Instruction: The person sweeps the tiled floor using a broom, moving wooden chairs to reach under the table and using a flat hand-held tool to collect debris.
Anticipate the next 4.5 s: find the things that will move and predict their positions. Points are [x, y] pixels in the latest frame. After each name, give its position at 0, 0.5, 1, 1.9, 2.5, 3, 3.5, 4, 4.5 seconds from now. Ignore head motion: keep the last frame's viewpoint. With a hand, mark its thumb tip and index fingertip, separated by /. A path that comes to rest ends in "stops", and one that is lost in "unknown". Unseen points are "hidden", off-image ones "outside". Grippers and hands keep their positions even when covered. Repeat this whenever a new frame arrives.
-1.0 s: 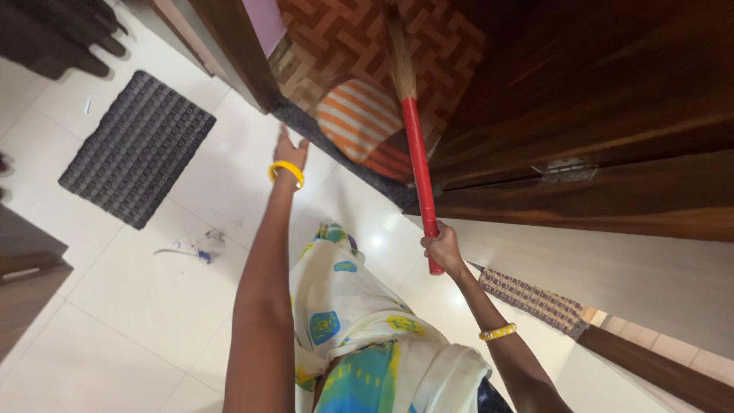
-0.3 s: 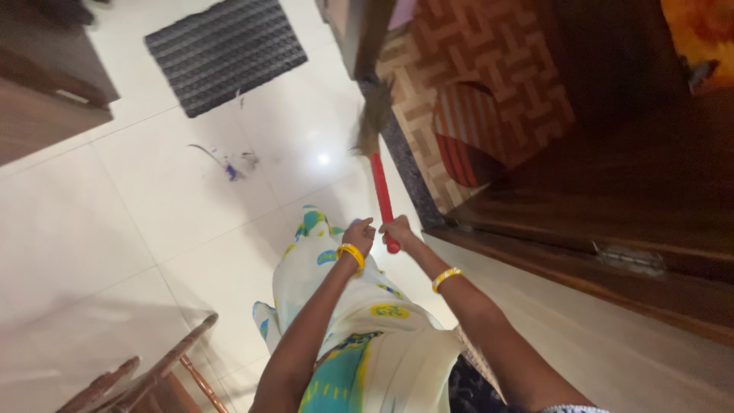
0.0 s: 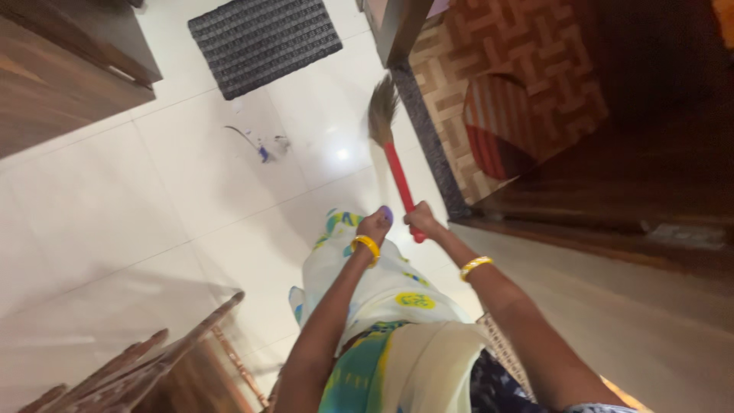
grass broom with red handle: [393, 157] [411, 203] [345, 208] [397, 192] [438, 238] [392, 299] [415, 293] [440, 258] [388, 302]
left hand: [387, 219]/[386, 215] [372, 261]/[373, 249] [329, 250]/[327, 240] [410, 260]/[404, 247] [415, 303]/[411, 291] [415, 354]/[410, 341] [485, 344]/[463, 319] [483, 317]/[469, 301] [440, 318]/[429, 299]
right hand: [403, 220]/[407, 223] [396, 249]/[400, 250] [333, 251]/[331, 251] [412, 244]/[415, 242] [439, 278]/[439, 274] [409, 328]/[410, 325] [498, 304]/[486, 297] [490, 284]/[492, 283] [483, 314]/[472, 303]

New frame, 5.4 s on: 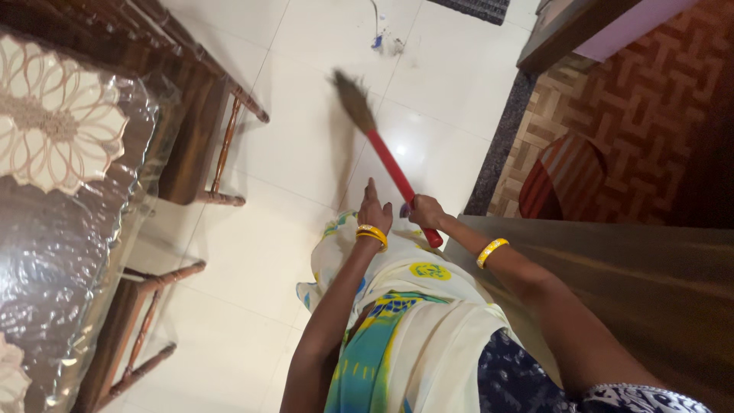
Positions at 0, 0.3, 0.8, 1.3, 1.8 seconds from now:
grass broom with red handle: [384, 155] [365, 176] [412, 137] [391, 131] [395, 100]
left hand: [388, 204]/[366, 178] [353, 173]/[333, 178] [483, 190]/[482, 174] [455, 145]/[451, 135] [375, 152]/[344, 154]
right hand: [411, 217]/[415, 210] [413, 219]/[412, 208] [482, 177]/[475, 170] [474, 169]/[460, 152] [436, 139]/[438, 133]

